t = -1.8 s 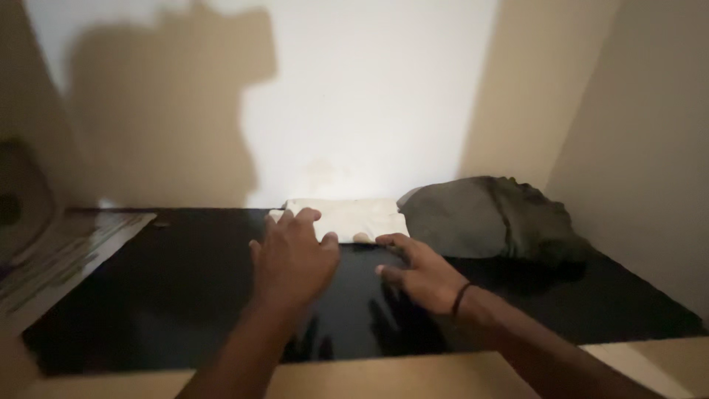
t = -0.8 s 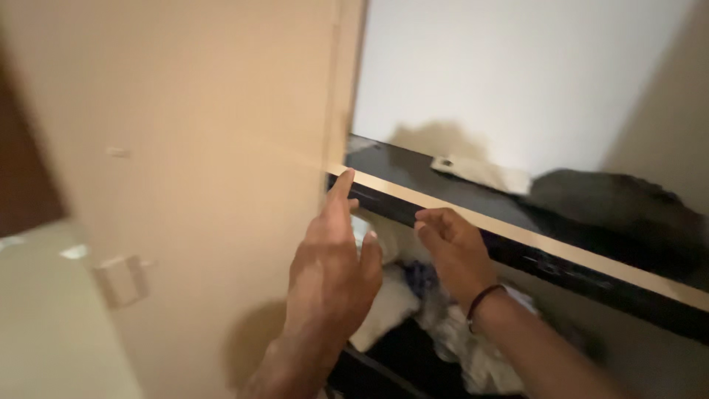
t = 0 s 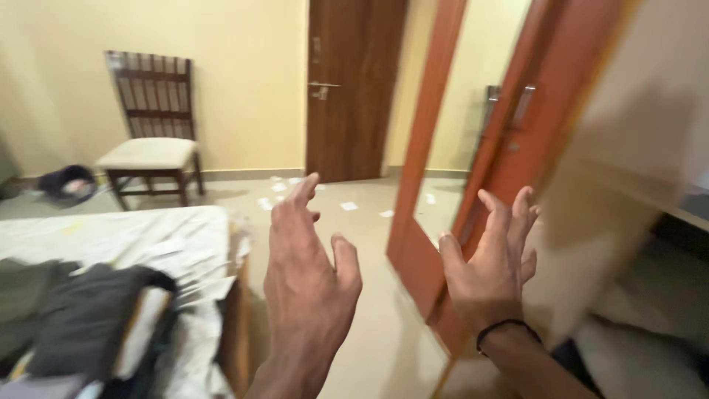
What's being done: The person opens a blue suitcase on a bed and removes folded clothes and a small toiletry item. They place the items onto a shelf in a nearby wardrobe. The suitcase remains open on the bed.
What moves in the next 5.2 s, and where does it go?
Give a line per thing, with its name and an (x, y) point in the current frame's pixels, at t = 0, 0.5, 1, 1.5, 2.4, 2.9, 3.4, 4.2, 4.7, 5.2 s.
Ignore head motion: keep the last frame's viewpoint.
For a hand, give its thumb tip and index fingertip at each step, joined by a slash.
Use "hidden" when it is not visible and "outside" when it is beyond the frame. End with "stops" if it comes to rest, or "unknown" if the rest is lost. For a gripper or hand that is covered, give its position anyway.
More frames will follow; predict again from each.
folded lavender garment: (39, 389) (39, 389) (39, 389) (39, 389) (39, 389) (39, 389) outside outside outside outside
left hand: (337, 242)/(312, 180) (84, 318)/(15, 282) (41, 385)/outside (61, 387)/outside outside outside outside outside outside outside
right hand: (445, 237)/(486, 195) (266, 289)/(270, 250) (150, 318)/(146, 282) (132, 329)/(122, 293) (7, 363)/(32, 342) (11, 385)/(27, 359) outside (25, 385)/(53, 385) outside outside

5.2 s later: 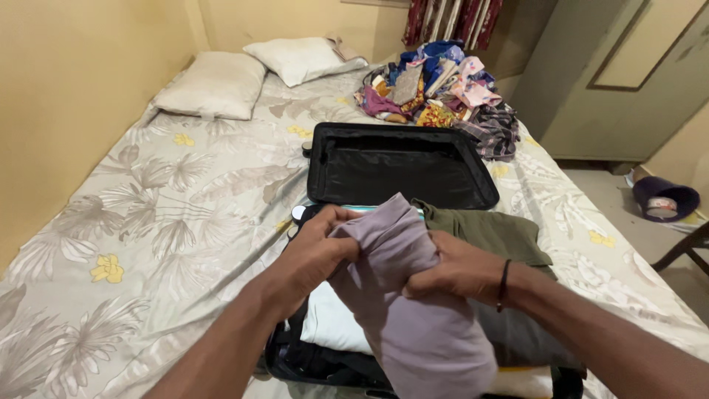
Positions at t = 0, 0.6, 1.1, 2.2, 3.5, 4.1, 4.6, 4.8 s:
folded lavender garment: (410, 301) (400, 288) (356, 248) hidden hidden hidden hidden hidden
left hand: (359, 250)/(360, 216) (378, 237)/(376, 212) (297, 146)/(316, 154) outside unknown
right hand: (412, 290)/(393, 264) (390, 262)/(383, 246) (434, 249)/(391, 251) unknown

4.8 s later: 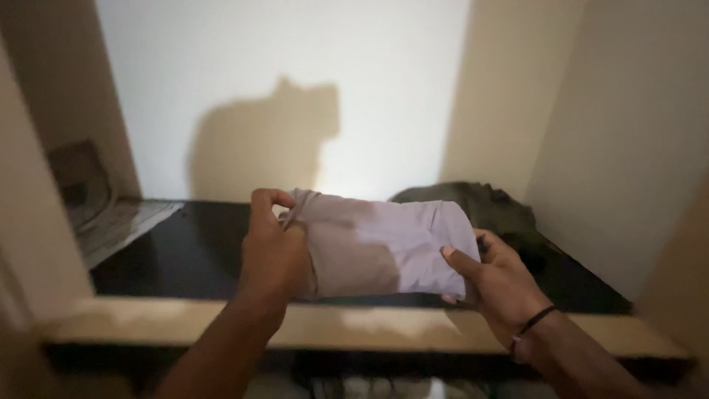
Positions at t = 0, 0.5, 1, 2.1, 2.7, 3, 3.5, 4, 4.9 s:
folded lavender garment: (379, 247) (334, 189) (342, 194) (347, 186) (323, 159) (323, 159) (323, 159) hidden hidden
left hand: (295, 226)/(289, 204) (302, 193)/(290, 180) (310, 198)/(298, 188) (335, 204)/(311, 187) (310, 199)/(293, 188) (292, 215)/(258, 186) outside unknown
right hand: (443, 241)/(446, 237) (392, 199)/(402, 190) (396, 207)/(410, 187) (378, 235)/(390, 209) (367, 226)/(368, 211) (374, 223)/(377, 203) (213, 363)/(229, 282) unknown

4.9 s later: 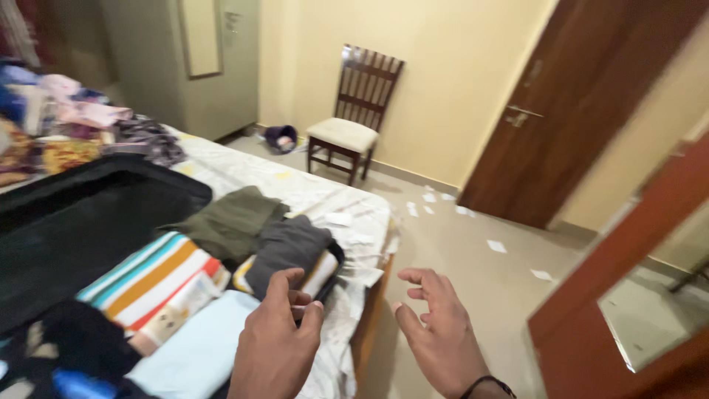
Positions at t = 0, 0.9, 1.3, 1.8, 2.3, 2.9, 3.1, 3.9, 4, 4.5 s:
folded dark gray garment: (290, 252) (290, 252) (290, 252) (290, 252) (290, 252) (277, 257) (274, 267) (275, 260) (276, 253) (276, 207)
left hand: (320, 303)/(299, 275) (284, 280)/(259, 262) (310, 251)/(285, 239) (312, 246)/(284, 235) (303, 248)/(289, 243) (297, 247)/(271, 240) (300, 254)/(272, 248) (302, 239)/(277, 239) (301, 227)/(279, 225) (295, 169)/(274, 155)
right hand: (400, 309)/(403, 275) (332, 268)/(331, 246) (357, 239)/(355, 228) (347, 224)/(348, 221) (349, 237)/(351, 232) (312, 226)/(315, 216) (304, 228)/(314, 227) (299, 221)/(302, 226) (297, 214)/(297, 220) (309, 168)/(302, 179)

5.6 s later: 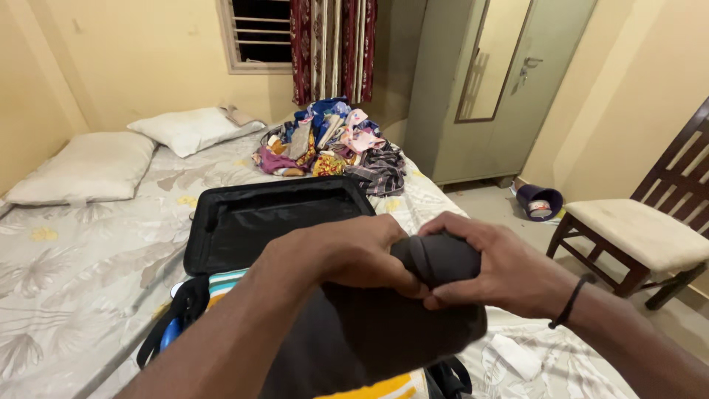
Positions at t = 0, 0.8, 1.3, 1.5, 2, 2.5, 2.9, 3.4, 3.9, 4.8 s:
folded dark gray garment: (382, 316) (306, 323) (307, 334) outside hidden hidden hidden hidden hidden hidden
left hand: (413, 297)/(399, 273) (294, 267)/(309, 263) (195, 262)/(287, 310) (208, 300)/(297, 353) outside unknown
right hand: (432, 300)/(423, 239) (352, 281)/(366, 263) (381, 327)/(390, 291) outside unknown

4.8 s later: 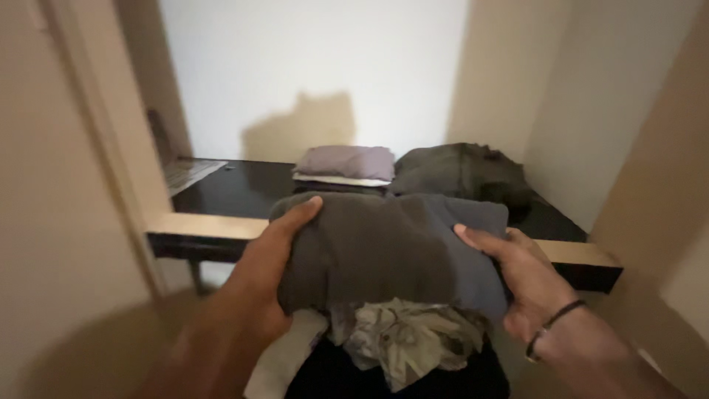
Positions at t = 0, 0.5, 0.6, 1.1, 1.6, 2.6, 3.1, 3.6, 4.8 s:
folded dark gray garment: (393, 255) (384, 184) (379, 173) (351, 149) (345, 161) (360, 163) (361, 158) (352, 126) hidden
left hand: (314, 196)/(330, 219) (332, 149)/(325, 169) (333, 138)/(318, 156) (318, 127)/(305, 142) (304, 139)/(294, 150) (353, 146)/(342, 148) (347, 154)/(337, 153) (349, 164)/(339, 160) unknown
right hand: (465, 224)/(457, 230) (435, 163)/(444, 181) (422, 150)/(427, 168) (390, 133)/(411, 138) (388, 147)/(399, 149) (371, 156)/(384, 151) (401, 181)/(404, 171) (400, 180)/(398, 176) unknown

